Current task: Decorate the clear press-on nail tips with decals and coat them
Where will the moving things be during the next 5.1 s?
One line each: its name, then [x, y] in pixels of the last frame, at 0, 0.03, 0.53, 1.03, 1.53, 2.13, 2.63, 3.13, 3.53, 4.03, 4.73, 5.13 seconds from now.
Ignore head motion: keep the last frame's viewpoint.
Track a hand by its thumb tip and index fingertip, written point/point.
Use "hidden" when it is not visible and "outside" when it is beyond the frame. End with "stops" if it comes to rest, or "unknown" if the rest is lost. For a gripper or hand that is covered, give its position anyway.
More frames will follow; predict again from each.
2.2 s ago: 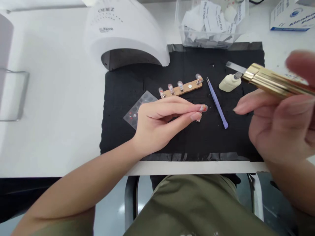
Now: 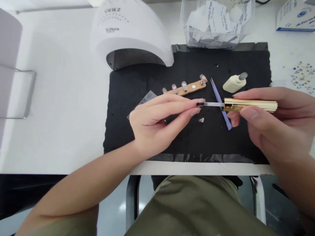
gold-handled polish brush cap: [246, 105] [246, 105] [246, 103] [257, 99] [246, 106] [245, 103] [260, 99] [246, 105] [245, 102] [253, 99] [245, 102] [245, 98]
left hand: [199, 110]/[206, 113] [199, 110]/[206, 112] [195, 108]/[207, 106] [191, 106]/[207, 101] [194, 110]/[211, 104] [193, 108]/[210, 101] [190, 106]/[210, 102] [197, 109]/[212, 106] [193, 108]/[212, 101] [192, 105]/[210, 101] [194, 108]/[212, 102] [191, 106]/[209, 102]
right hand: [237, 110]/[242, 93] [237, 110]/[242, 93] [237, 107]/[241, 93] [249, 102]/[252, 89] [238, 114]/[245, 93] [234, 109]/[242, 93] [250, 101]/[255, 91] [235, 111]/[243, 94] [238, 106]/[243, 93] [249, 100]/[248, 90] [238, 105]/[241, 94] [239, 99]/[241, 92]

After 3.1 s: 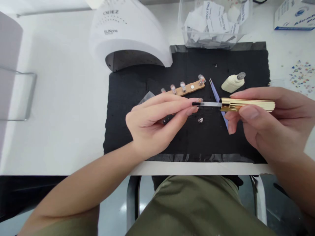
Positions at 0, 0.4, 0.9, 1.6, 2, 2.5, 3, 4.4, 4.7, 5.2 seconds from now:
gold-handled polish brush cap: [243, 105] [242, 102] [250, 99] [242, 102] [243, 98] [248, 101] [240, 102] [245, 103] [243, 101] [242, 97]
left hand: [195, 110]/[210, 107] [191, 108]/[209, 102] [190, 106]/[207, 102] [192, 108]/[209, 102] [189, 107]/[205, 102] [191, 108]/[209, 104] [191, 109]/[207, 107] [191, 109]/[210, 105] [190, 109]/[209, 107] [189, 106]/[206, 102]
right hand: [232, 111]/[240, 95] [235, 106]/[239, 93] [246, 100]/[245, 90] [236, 105]/[238, 94] [237, 99]/[238, 92] [247, 104]/[245, 92] [237, 104]/[236, 93] [235, 104]/[240, 93] [236, 104]/[238, 93] [234, 100]/[238, 91]

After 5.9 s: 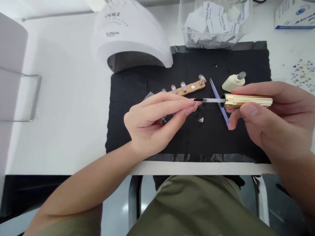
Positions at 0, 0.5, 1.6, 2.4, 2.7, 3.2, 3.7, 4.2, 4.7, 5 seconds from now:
gold-handled polish brush cap: [244, 101] [243, 102] [246, 104] [243, 101] [250, 101] [247, 105] [242, 101] [252, 104] [256, 114] [252, 118]
clear press-on nail tip with decals: [198, 103] [198, 104] [198, 104] [198, 102] [197, 103] [197, 104] [196, 103] [197, 109] [196, 116] [198, 119]
left hand: [192, 109]/[211, 102] [191, 110]/[210, 103] [192, 109]/[212, 103] [191, 111]/[209, 105] [190, 110]/[208, 105] [191, 109]/[209, 104] [193, 109]/[204, 104] [195, 117]/[199, 115] [200, 126]/[200, 109] [201, 127]/[205, 111]
right hand: [234, 110]/[241, 90] [232, 110]/[240, 90] [230, 116]/[243, 92] [231, 112]/[241, 89] [234, 111]/[248, 86] [228, 118]/[242, 92] [231, 110]/[238, 89] [233, 118]/[249, 90] [235, 124]/[250, 100] [234, 125]/[248, 103]

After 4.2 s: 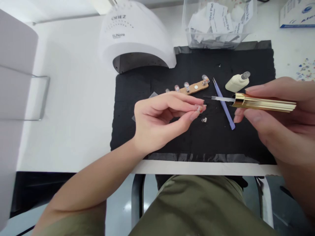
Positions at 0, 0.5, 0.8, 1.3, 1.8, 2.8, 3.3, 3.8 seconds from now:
gold-handled polish brush cap: [258, 103] [262, 112] [258, 117] [255, 117] [267, 114] [254, 115] [252, 114] [260, 118]
clear press-on nail tip with decals: [201, 108] [201, 114] [203, 118] [201, 111] [199, 109] [201, 113] [199, 111] [204, 116]
left hand: [200, 116]/[204, 114] [205, 125]/[206, 107] [206, 125]/[210, 110] [204, 120]/[203, 106] [200, 118]/[200, 103] [204, 122]/[206, 108] [202, 121]/[200, 109] [204, 124]/[206, 111]
right hand: [238, 117]/[255, 89] [239, 123]/[257, 98] [239, 124]/[255, 100] [235, 126]/[253, 104] [243, 125]/[264, 96] [240, 120]/[239, 104] [239, 119]/[239, 109] [239, 129]/[249, 100]

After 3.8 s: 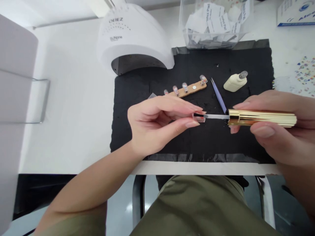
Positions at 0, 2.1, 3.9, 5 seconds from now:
gold-handled polish brush cap: [255, 118] [312, 53] [254, 67] [254, 67]
clear press-on nail tip with decals: [199, 117] [203, 120] [214, 122] [225, 114]
left hand: [200, 125]/[201, 112] [207, 125]/[205, 118] [204, 122]/[203, 104] [202, 128]/[211, 118]
right hand: [235, 130]/[243, 101] [290, 51]/[296, 57] [216, 125]/[211, 118] [224, 116]/[223, 109]

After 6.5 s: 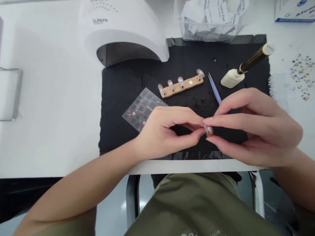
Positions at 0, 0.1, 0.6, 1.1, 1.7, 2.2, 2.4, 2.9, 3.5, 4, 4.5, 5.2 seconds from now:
clear press-on nail tip with decals: [209, 130] [209, 130] [208, 129] [204, 129] [210, 123] [207, 127] [207, 127] [209, 127] [208, 128] [206, 127] hidden hidden
left hand: [203, 130]/[211, 138] [203, 129]/[211, 137] [203, 133]/[210, 137] [208, 133]/[207, 131] [205, 135]/[211, 132] [206, 132]/[209, 132] [205, 132]/[210, 131] [209, 134]/[210, 132] [208, 134]/[209, 133] [203, 130]/[208, 132] [210, 141]/[211, 132] [212, 140]/[207, 135]
right hand: [212, 128]/[206, 128] [210, 129]/[205, 126] [209, 128]/[206, 124] [206, 128]/[199, 126] [208, 128]/[206, 122] [205, 133]/[202, 124] [205, 134]/[201, 123] [206, 134]/[202, 124] [206, 133]/[202, 127] [204, 130]/[201, 124] [202, 133]/[197, 130] [203, 135]/[198, 127]

